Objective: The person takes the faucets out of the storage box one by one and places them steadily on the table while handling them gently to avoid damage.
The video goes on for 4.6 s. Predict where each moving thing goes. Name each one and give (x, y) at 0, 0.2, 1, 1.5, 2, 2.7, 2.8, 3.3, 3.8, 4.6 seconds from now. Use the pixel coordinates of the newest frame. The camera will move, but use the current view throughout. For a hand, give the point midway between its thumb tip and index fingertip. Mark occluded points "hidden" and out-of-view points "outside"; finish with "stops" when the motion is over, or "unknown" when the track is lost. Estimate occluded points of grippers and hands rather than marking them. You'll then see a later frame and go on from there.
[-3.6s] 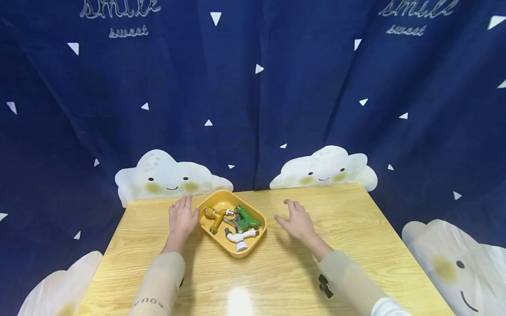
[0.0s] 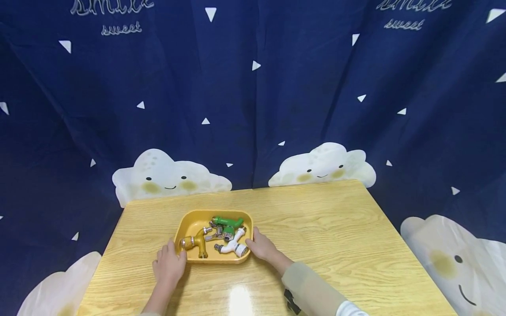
yellow plastic storage box: (214, 236) (213, 239) (211, 248) (211, 252) stops
green faucet: (229, 224) (228, 226) (225, 233) (224, 236) stops
white faucet: (232, 246) (232, 248) (231, 254) (231, 259) stops
silver metal faucet: (219, 233) (218, 234) (216, 242) (215, 245) stops
left hand: (180, 246) (179, 251) (177, 267) (176, 272) (175, 273) (175, 255) stops
right hand: (251, 233) (250, 235) (250, 238) (251, 242) (250, 244) (249, 244) (249, 245) (250, 245) (249, 240) (222, 236)

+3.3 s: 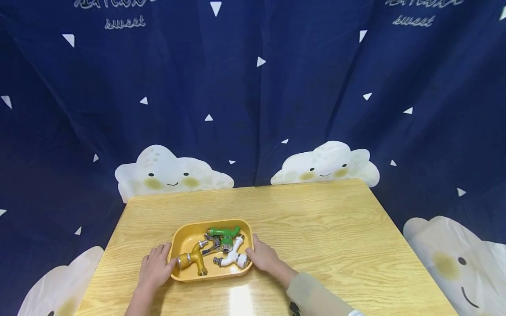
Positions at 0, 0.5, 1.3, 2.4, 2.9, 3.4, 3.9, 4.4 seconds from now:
green faucet: (226, 234) (226, 234) (226, 234) (221, 234) (222, 236) (222, 236) (222, 232) (227, 219)
right hand: (251, 243) (251, 238) (224, 233) (225, 239) (225, 240) (225, 241) (224, 238) (230, 225)

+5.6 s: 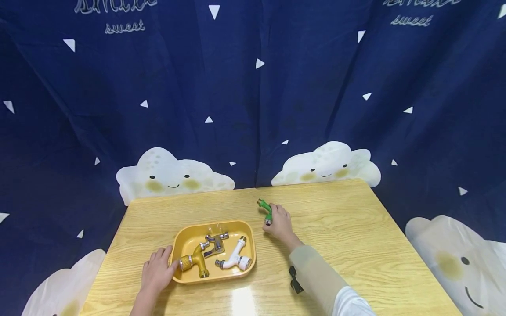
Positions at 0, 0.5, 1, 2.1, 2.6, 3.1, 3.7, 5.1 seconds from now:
green faucet: (268, 210) (269, 215) (269, 218) stops
right hand: (269, 215) (272, 219) (271, 222) (264, 218) (245, 218) (233, 240) (234, 257) (234, 264)

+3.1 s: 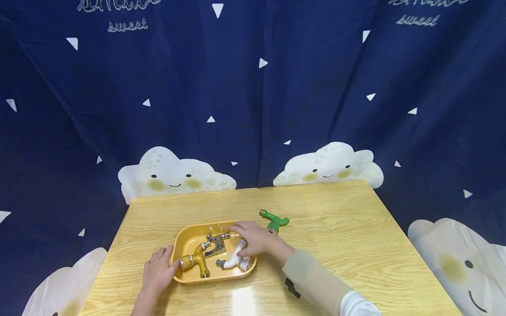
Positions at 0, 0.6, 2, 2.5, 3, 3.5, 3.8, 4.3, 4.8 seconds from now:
white faucet: (235, 259) (235, 259) (232, 260) (232, 260) (231, 258) (231, 255) (229, 251) (231, 243) (248, 225)
right hand: (234, 241) (235, 257) (235, 264) (235, 265) (235, 263) (233, 259) (230, 256) (232, 244) (251, 226)

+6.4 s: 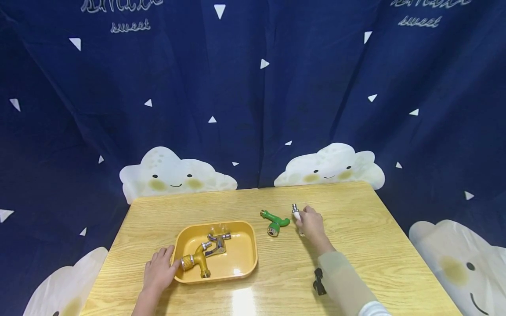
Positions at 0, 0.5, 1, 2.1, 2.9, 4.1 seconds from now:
right hand: (299, 218) (301, 220) (300, 221) (295, 215) (255, 213) (221, 234)

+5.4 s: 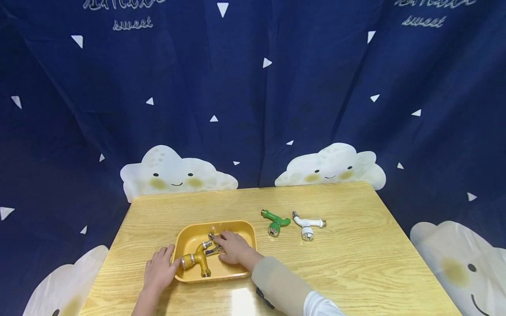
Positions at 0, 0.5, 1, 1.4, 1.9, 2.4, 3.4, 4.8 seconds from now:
silver metal faucet: (218, 245) (221, 248) (224, 249) (225, 249) (225, 246) (228, 238) (259, 230) (276, 248)
right hand: (219, 247) (222, 248) (226, 251) (228, 255) (228, 253) (228, 243) (257, 233) (275, 250)

